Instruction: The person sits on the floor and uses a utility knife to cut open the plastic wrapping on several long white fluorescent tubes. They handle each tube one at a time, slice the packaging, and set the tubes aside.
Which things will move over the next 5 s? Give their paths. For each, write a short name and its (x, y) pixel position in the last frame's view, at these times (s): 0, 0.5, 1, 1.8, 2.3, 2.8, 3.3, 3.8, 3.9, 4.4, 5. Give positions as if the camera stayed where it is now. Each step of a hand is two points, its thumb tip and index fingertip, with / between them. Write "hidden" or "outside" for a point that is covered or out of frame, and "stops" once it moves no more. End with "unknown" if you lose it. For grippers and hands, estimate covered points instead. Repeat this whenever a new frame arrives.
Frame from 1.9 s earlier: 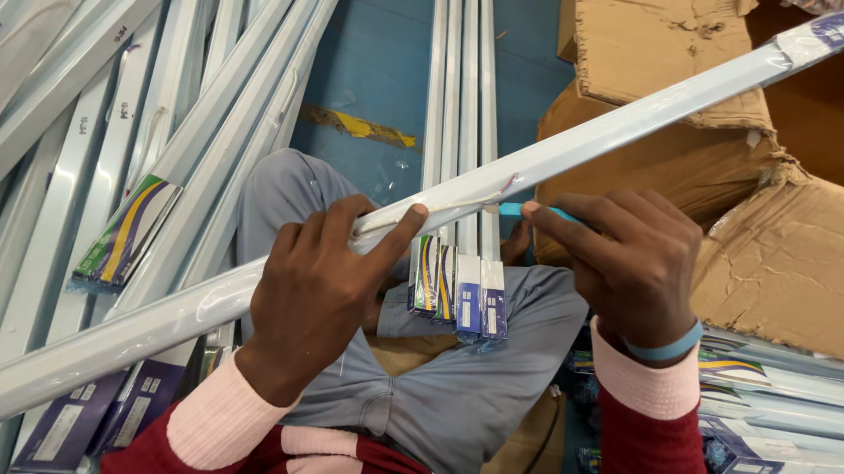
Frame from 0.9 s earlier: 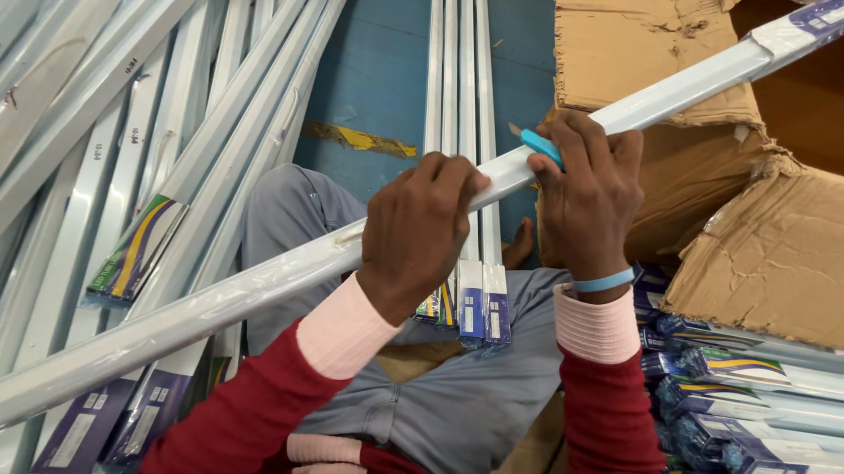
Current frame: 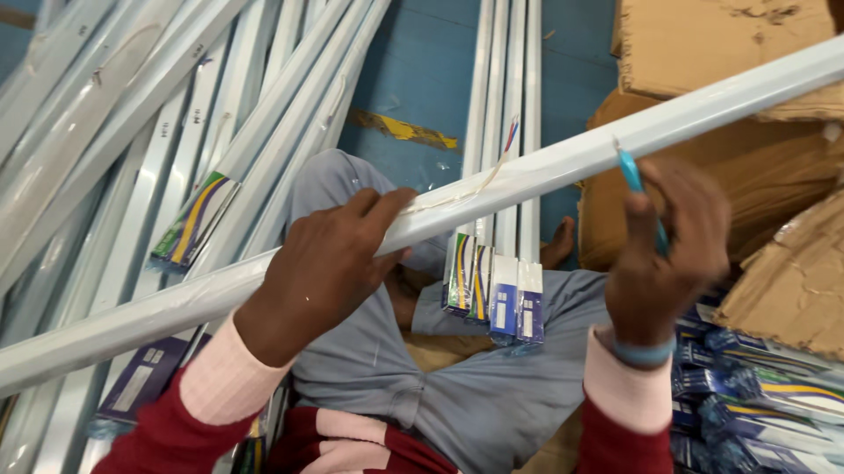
blue utility knife: (634, 182) (555, 333) (549, 371) (548, 354) (543, 379) (596, 370) (574, 321) (587, 318) (600, 319) (614, 336) (606, 335)
wrapped white tube light: (462, 200) (499, 257) (467, 273) (529, 279) (534, 281) (541, 284) (535, 287) (531, 290) (532, 291) (537, 291) (540, 295)
left hand: (409, 253)/(412, 185) (509, 256)/(502, 271) (432, 281)/(436, 252) (516, 305)/(532, 280) (508, 303)/(525, 281) (509, 306)/(525, 286) (512, 310)/(529, 290) (513, 315)/(530, 293) (514, 315)/(533, 294) (513, 311)/(531, 302) (517, 314)/(534, 313)
right hand: (625, 185)/(642, 173) (555, 364)/(572, 326) (541, 396)/(566, 345) (540, 365)/(558, 335) (541, 380)/(555, 355) (591, 374)/(608, 347) (618, 346)/(603, 322) (644, 339)/(612, 313) (662, 342)/(628, 318) (661, 352)/(642, 335) (649, 346)/(631, 331)

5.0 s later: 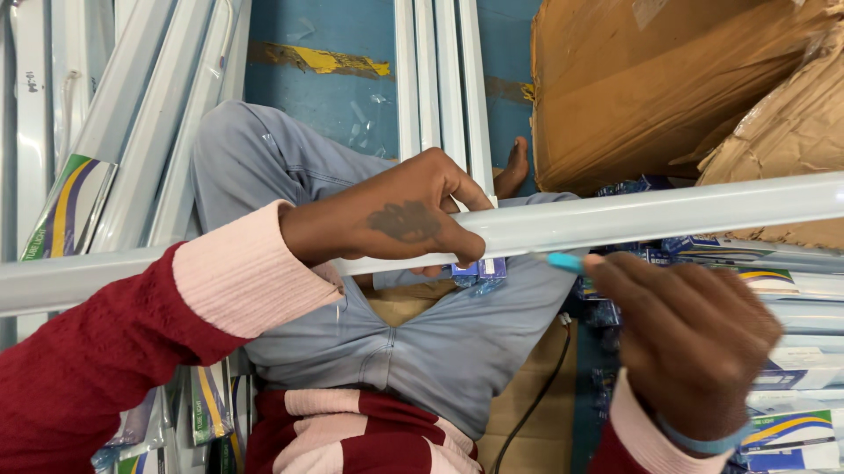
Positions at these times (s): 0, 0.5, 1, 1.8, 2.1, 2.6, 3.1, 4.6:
blue utility knife: (568, 262) (655, 259) (674, 323) (578, 229) (514, 151) (495, 294) (487, 234) (598, 128)
wrapped white tube light: (494, 232) (436, 227) (320, 196) (435, 98) (440, 40) (444, 76) (480, 88) (504, 79)
wrapped white tube light: (123, 76) (123, 76) (123, 76) (123, 76) (123, 76) (123, 76) (123, 76) (407, 62)
left hand: (471, 257)/(492, 252) (491, 260)/(457, 218) (472, 271)/(474, 223) (365, 228)/(372, 208) (463, 133)/(441, 111) (460, 113)/(433, 65) (329, 60)/(324, 18) (330, 321)/(312, 244)
right hand: (614, 265)/(594, 254) (643, 255)/(670, 237) (607, 303)/(660, 252) (534, 223)/(583, 211) (490, 164)/(530, 143) (500, 308)/(538, 257) (473, 248)/(500, 211) (569, 98)/(541, 15)

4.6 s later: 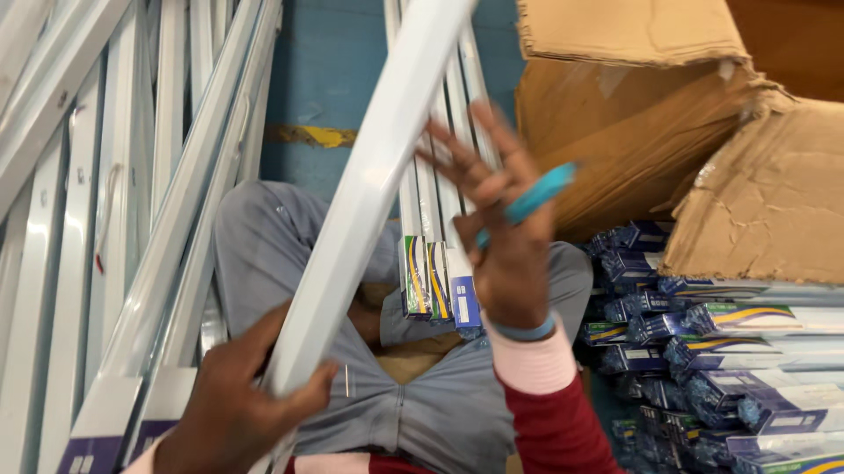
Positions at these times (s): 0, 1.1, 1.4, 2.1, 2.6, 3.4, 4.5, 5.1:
blue utility knife: (530, 201) (532, 290) (503, 288) (505, 285) (537, 277) (567, 232) (526, 247) (538, 270)
wrapped white tube light: (376, 158) (426, 237) (441, 246) (441, 246) (444, 244) (433, 251) (439, 253) (443, 252)
left hand: (326, 380)/(308, 309) (386, 267)/(408, 219) (412, 268)/(428, 237) (409, 271)/(425, 242) (407, 275)/(422, 243) (409, 285)/(425, 252) stops
right hand: (497, 186)/(478, 116) (534, 306)/(540, 281) (496, 307)/(508, 280) (503, 304)/(513, 276) (540, 297)/(547, 269) (604, 229)/(573, 222) (573, 255)/(536, 239) (588, 277)/(549, 258)

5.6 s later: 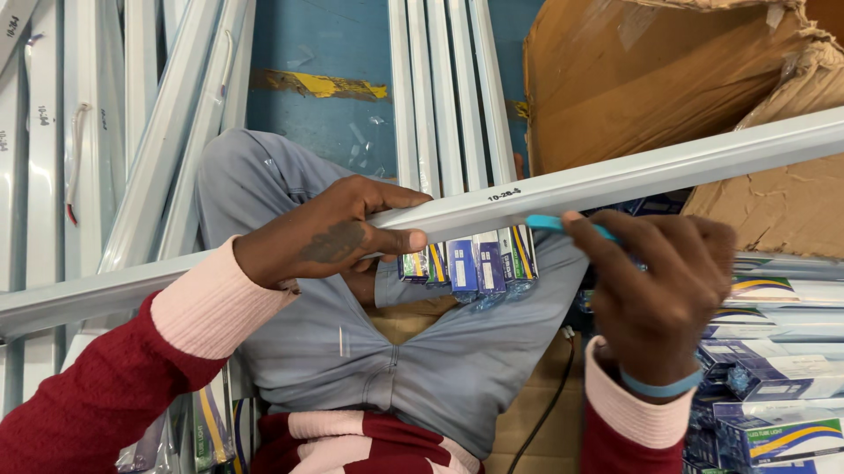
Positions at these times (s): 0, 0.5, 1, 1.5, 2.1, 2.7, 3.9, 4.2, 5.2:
blue utility knife: (561, 225) (611, 225) (609, 186) (603, 177) (608, 178) (618, 177) (673, 251) (663, 233) (754, 259)
wrapped white tube light: (477, 208) (481, 206) (518, 195) (539, 190) (525, 190) (495, 197) (541, 203) (542, 206) (538, 225)
left hand: (431, 245)/(450, 219) (443, 241)/(454, 191) (524, 200)/(518, 172) (550, 211)/(528, 188) (538, 199)/(520, 185) (476, 134)/(459, 61) (425, 296)/(405, 265) (415, 271)/(411, 285) (407, 268)/(398, 309)
right hand: (613, 228)/(571, 210) (644, 223)/(636, 214) (589, 188)/(619, 168) (571, 188)/(604, 148) (576, 186)/(606, 148) (578, 190)/(605, 157) (603, 212)/(604, 207) (600, 210)/(597, 208) (727, 213)/(719, 219)

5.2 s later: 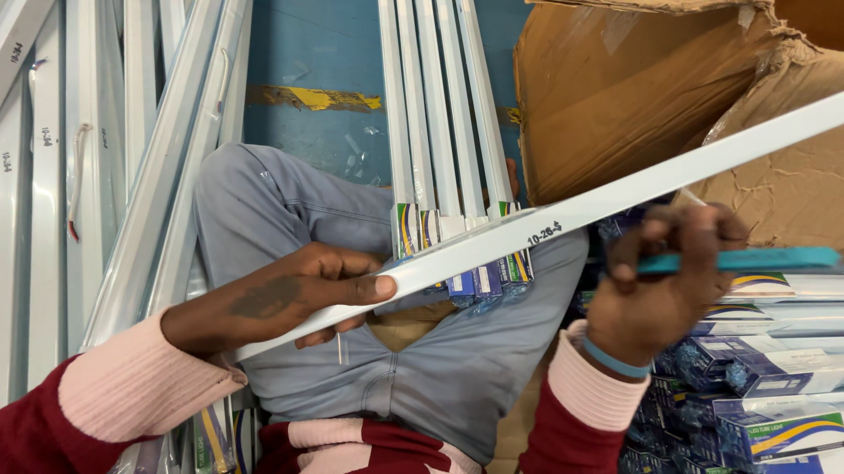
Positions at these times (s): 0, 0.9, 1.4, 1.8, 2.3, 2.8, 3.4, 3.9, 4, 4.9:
blue utility knife: (738, 259) (451, 253) (482, 241) (540, 201) (496, 230) (498, 232) (503, 231) (504, 230) (508, 230) (524, 227)
wrapped white tube light: (521, 232) (444, 209) (445, 215) (461, 239) (466, 251) (464, 254) (462, 251) (463, 251) (464, 249) (510, 253)
left hand: (389, 280)/(385, 319) (386, 263)/(360, 215) (387, 275)/(361, 228) (388, 291)/(376, 239) (418, 260)/(419, 237) (422, 262)/(410, 239) (423, 264)/(418, 234) (407, 240)/(419, 222) (403, 243)/(410, 227) (427, 322)/(416, 273)
right hand: (710, 213)/(702, 220) (461, 255)/(452, 241) (534, 253)/(499, 233) (548, 202)/(566, 214) (525, 194)/(537, 231) (531, 193)/(536, 231) (542, 194)/(543, 231) (541, 194)/(544, 234) (544, 192)/(545, 233) (548, 158)/(573, 211)

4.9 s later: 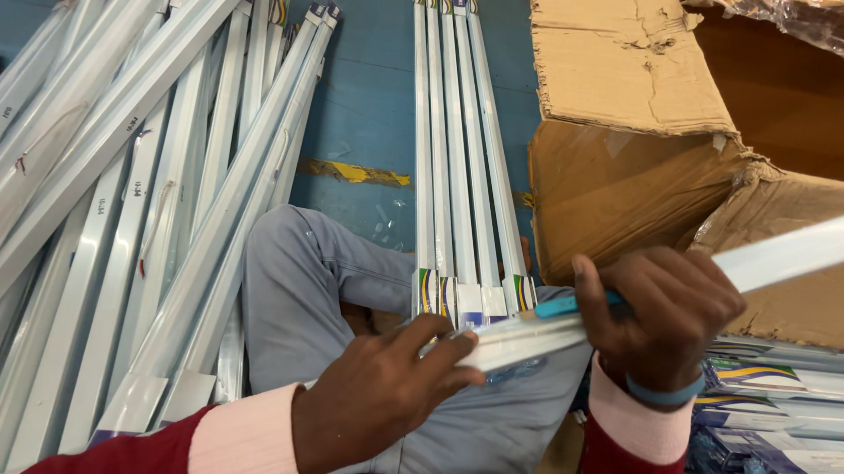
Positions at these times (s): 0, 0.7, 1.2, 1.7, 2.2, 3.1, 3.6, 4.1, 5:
blue utility knife: (564, 305) (518, 314) (434, 367) (444, 379) (498, 361) (488, 367) (447, 246) (486, 287) (607, 277)
wrapped white tube light: (554, 329) (449, 115) (450, 131) (439, 128) (446, 144) (419, 165) (455, 187) (463, 178) (463, 178)
wrapped white tube light: (222, 198) (222, 198) (222, 198) (222, 198) (222, 198) (222, 198) (233, 201) (236, 214) (540, 284)
left hand: (476, 387)/(467, 340) (422, 125)/(416, 160) (493, 55)/(449, 23) (430, 19)/(442, 36) (425, 62)/(419, 40) (361, 107)/(349, 124) (248, 217)/(217, 191) (248, 230)/(212, 218) (393, 378)/(398, 303)
right hand: (588, 249)/(608, 295) (539, 284)/(513, 297) (460, 360)/(419, 273) (384, 372)/(437, 275) (443, 375)/(435, 281) (447, 378)/(457, 296) (454, 253)/(461, 220) (465, 284)/(468, 272) (560, 271)/(572, 206)

